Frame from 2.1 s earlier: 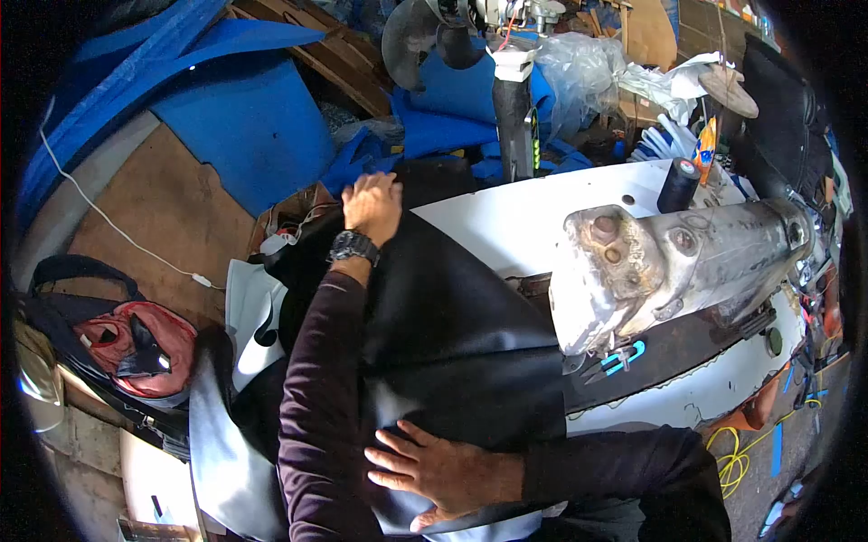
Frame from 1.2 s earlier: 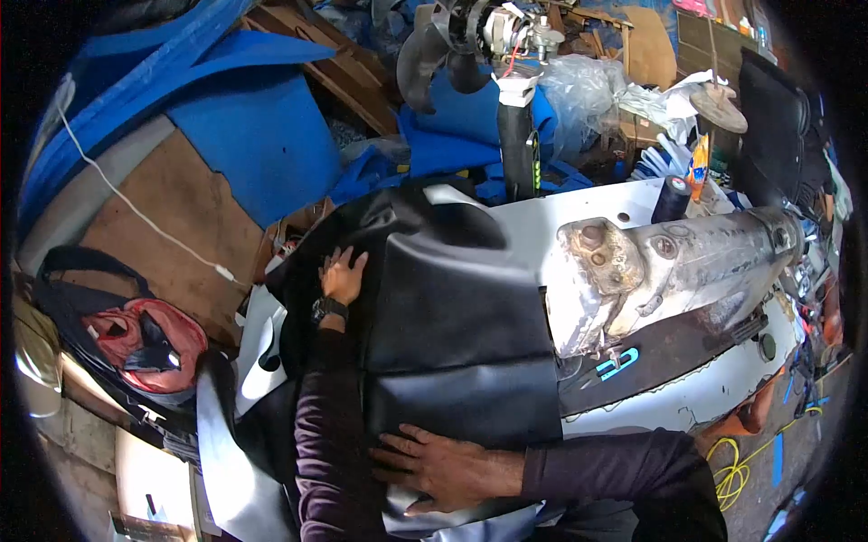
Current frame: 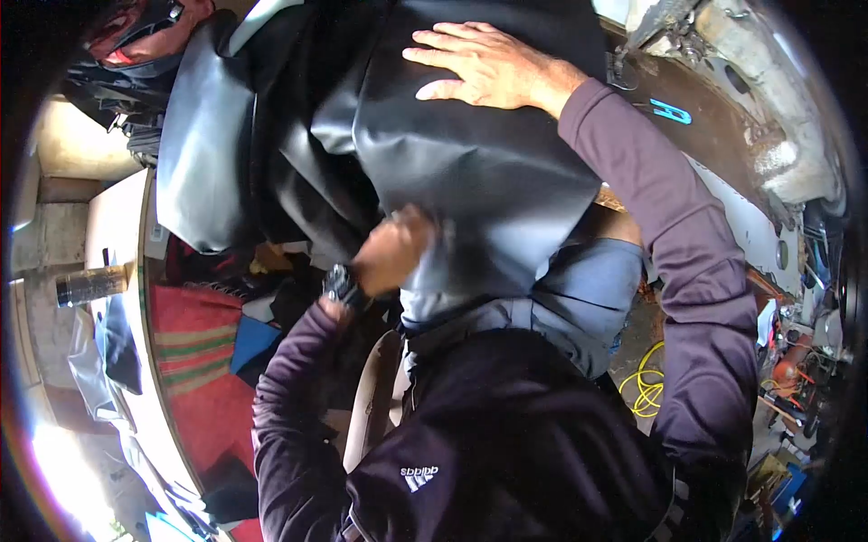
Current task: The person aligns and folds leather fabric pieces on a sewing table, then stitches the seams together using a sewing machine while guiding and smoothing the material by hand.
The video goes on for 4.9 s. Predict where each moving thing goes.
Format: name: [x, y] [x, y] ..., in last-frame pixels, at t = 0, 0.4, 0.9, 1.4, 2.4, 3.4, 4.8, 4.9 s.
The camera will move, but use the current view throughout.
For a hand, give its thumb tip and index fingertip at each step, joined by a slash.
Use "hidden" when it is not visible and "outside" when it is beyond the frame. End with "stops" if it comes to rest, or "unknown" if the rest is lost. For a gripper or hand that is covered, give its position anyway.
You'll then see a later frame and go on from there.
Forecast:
black leather cover: [400, 115] [408, 78] [429, 76] [483, 56] [278, 167] stops
white-backed leather panel: hidden [509, 234] hidden hidden [591, 281] hidden [676, 141] [660, 130]
left hand: [423, 236]/[421, 209] [438, 179]/[435, 178] [515, 176]/[514, 175] [508, 133]/[506, 133] [579, 397]/[599, 397] unknown
right hand: [426, 101]/[412, 49] [460, 108]/[457, 51] [461, 100]/[458, 48] [456, 97]/[454, 57] [661, 296]/[621, 284] [778, 370]/[807, 251] [769, 257]/[765, 251] [775, 261]/[771, 257]

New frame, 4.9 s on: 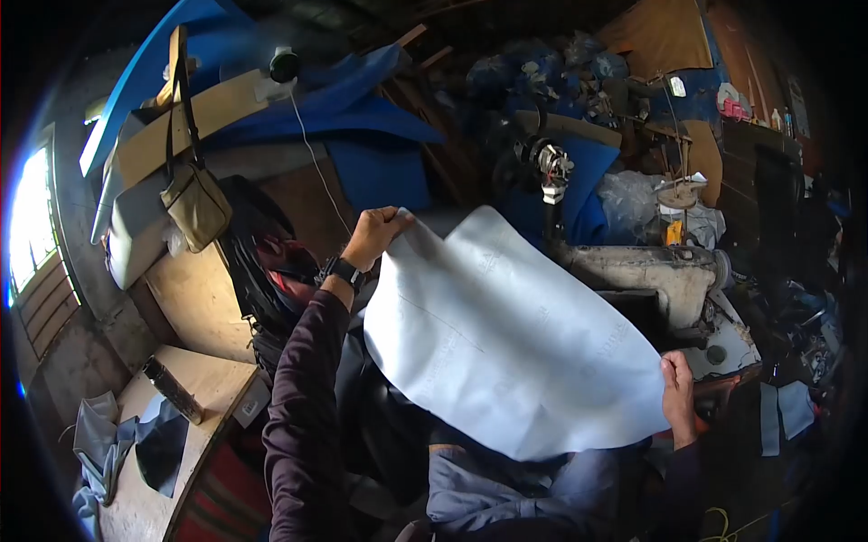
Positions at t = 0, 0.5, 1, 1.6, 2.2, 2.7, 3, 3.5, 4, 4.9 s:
black leather cover: [366, 400] [366, 400] [366, 400] [366, 400] [366, 400] [366, 400] [480, 273] [452, 270] [411, 299] [434, 289]
white-backed leather panel: [502, 346] [538, 327] [499, 319] [561, 407] [455, 342] [473, 346] [450, 367] [462, 363] [473, 358] [498, 340]
left hand: [412, 217]/[410, 223] [380, 203]/[378, 204] [373, 226]/[376, 222] [539, 403]/[547, 388] [385, 223]/[384, 223] [459, 312]/[458, 294] [440, 343]/[435, 330] [476, 311]/[466, 296] [494, 292]/[488, 289] [508, 268]/[511, 260]
right hand: [664, 361]/[663, 363] [666, 295]/[666, 297] [671, 276]/[669, 277] [573, 396]/[578, 365] [602, 340]/[598, 334] [517, 422]/[527, 416] [501, 483]/[504, 491] [506, 444]/[519, 426] [501, 437]/[503, 448] [516, 412]/[512, 420]

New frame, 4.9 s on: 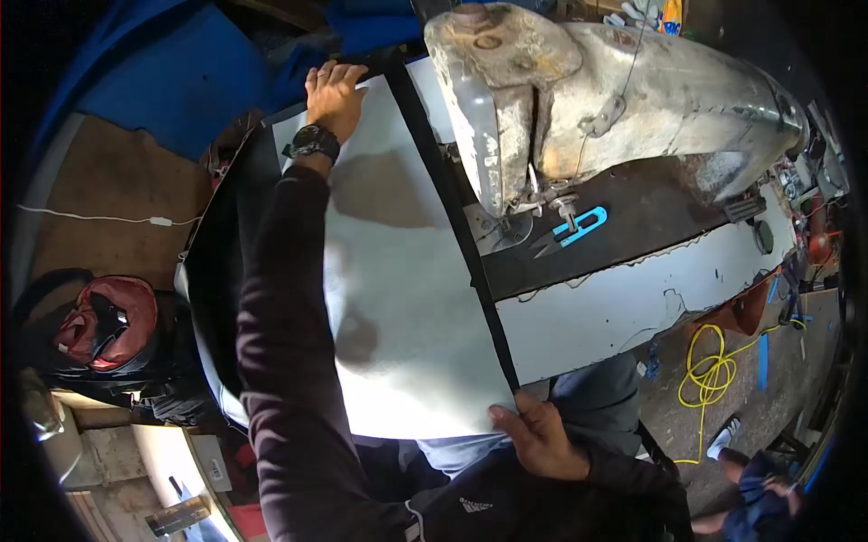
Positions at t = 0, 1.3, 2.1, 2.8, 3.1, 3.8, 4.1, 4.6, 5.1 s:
black leather cover: [241, 224] [254, 267] [263, 264] [260, 288] [264, 320] [214, 341] [221, 339] [220, 302] [222, 296]
white-backed leather panel: [400, 264] [396, 255] [395, 245] [400, 294] [406, 317] [369, 264] [406, 273] [410, 262] [412, 259]
left hand: [366, 86]/[364, 70] [479, 318]/[476, 299] [485, 313]/[486, 297] [469, 368]/[483, 346] [459, 381]/[493, 360] [436, 300]/[450, 270] [403, 119]/[393, 104] [413, 95]/[400, 95] [417, 95]/[403, 99]
right hand: [492, 412]/[489, 418] [513, 424]/[514, 433] [520, 427]/[524, 443] [512, 428]/[521, 440] [523, 443]/[522, 436] [519, 398]/[502, 389] [512, 398]/[496, 387] stops

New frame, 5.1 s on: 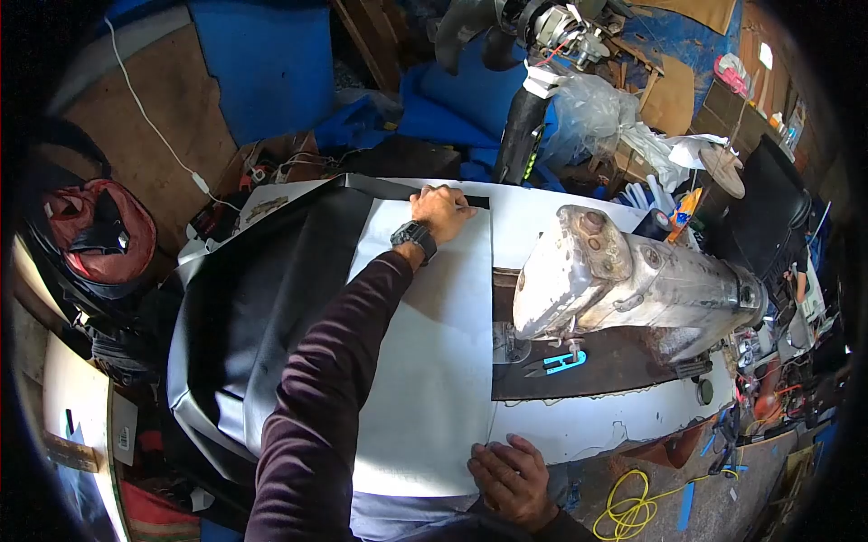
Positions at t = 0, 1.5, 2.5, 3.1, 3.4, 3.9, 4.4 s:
black leather cover: [271, 298] [294, 408] [311, 416] [317, 405] [320, 398] [320, 398] [327, 428]
white-backed leather panel: [427, 346] [425, 490] [439, 489] [440, 484] [444, 478] [443, 476] [439, 469]
left hand: [474, 214]/[461, 211] [497, 371]/[503, 346] [501, 384]/[503, 363] [499, 382]/[506, 361] [499, 376]/[506, 356] [499, 359]/[504, 340] [267, 380]/[239, 346]
right hand: [480, 475]/[471, 464] outside outside outside outside outside outside

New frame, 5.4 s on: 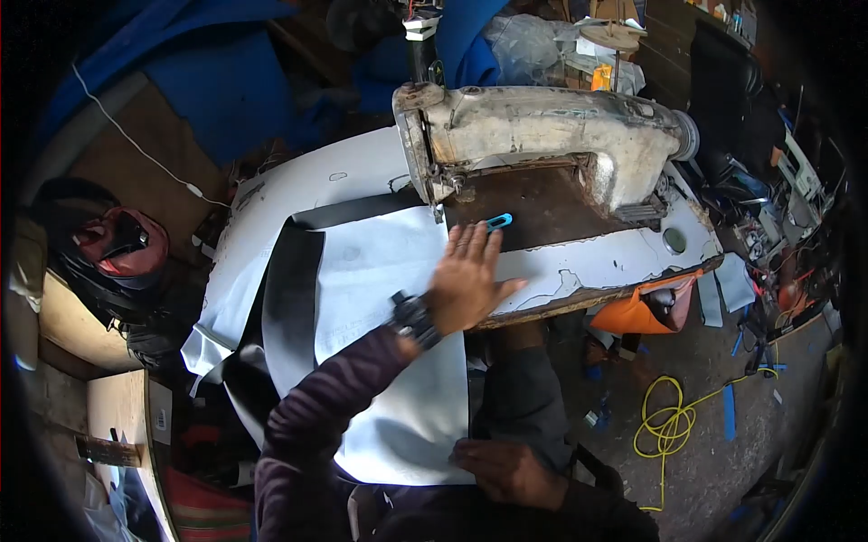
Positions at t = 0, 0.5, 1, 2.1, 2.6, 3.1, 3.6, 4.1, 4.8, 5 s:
black leather cover: [287, 298] [301, 315] [286, 313] [288, 299] [288, 289] [288, 273] [290, 255] stops
white-backed leather panel: [391, 332] [393, 349] [387, 342] [385, 317] [382, 298] [380, 280] [380, 258] [376, 245] [378, 229] [375, 231]
blue thread snips: [494, 222] [536, 237] stops
left hand: [516, 286]/[489, 233] [291, 270]/[261, 248] [260, 284]/[246, 276] [261, 262]/[250, 255] [260, 250]/[252, 243] [267, 236]/[254, 231] [271, 221]/[256, 216] [272, 212]/[258, 208] [280, 188]/[270, 182] [284, 184]/[274, 178]
right hand: [474, 473]/[459, 461] [475, 480]/[466, 467] [477, 477]/[466, 467] [483, 433]/[471, 423] [483, 403]/[470, 393] [483, 368]/[467, 357] [475, 333]/[461, 323] [476, 304]/[458, 295] [467, 273]/[448, 263] [465, 271]/[446, 261]

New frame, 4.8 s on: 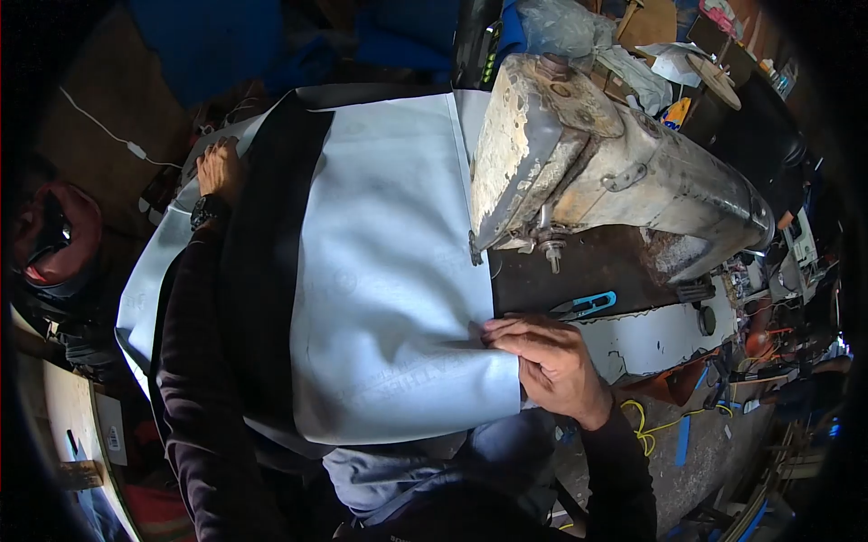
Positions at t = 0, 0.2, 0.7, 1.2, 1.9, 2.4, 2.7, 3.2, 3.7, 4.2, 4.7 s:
black leather cover: [258, 264] [257, 264] [233, 296] [241, 253] [239, 298] [251, 237] [257, 234] [253, 223] [247, 263] [233, 283] [236, 238]
white-backed leather panel: [391, 264] [383, 267] [399, 314] [399, 295] [410, 308] [402, 291] [392, 294] [392, 292] [389, 277] [390, 307] [391, 276]
left hand: [246, 152]/[234, 142] [253, 147]/[240, 137] [169, 313]/[138, 298] [170, 244]/[158, 231] [458, 372]/[475, 349] [249, 276]/[238, 237] [249, 258]/[235, 219] [253, 242]/[239, 206] [257, 204]/[242, 176] [192, 267]/[171, 240] [168, 229]/[162, 216]
right hand: [514, 354]/[496, 342] [511, 350]/[492, 337] [516, 367]/[497, 350] [499, 377]/[487, 356] [502, 395]/[494, 375] [503, 391]/[491, 370] [505, 385]/[488, 368] [503, 356]/[490, 334] [498, 315]/[486, 294] [526, 426]/[526, 411] [437, 434]/[434, 424]

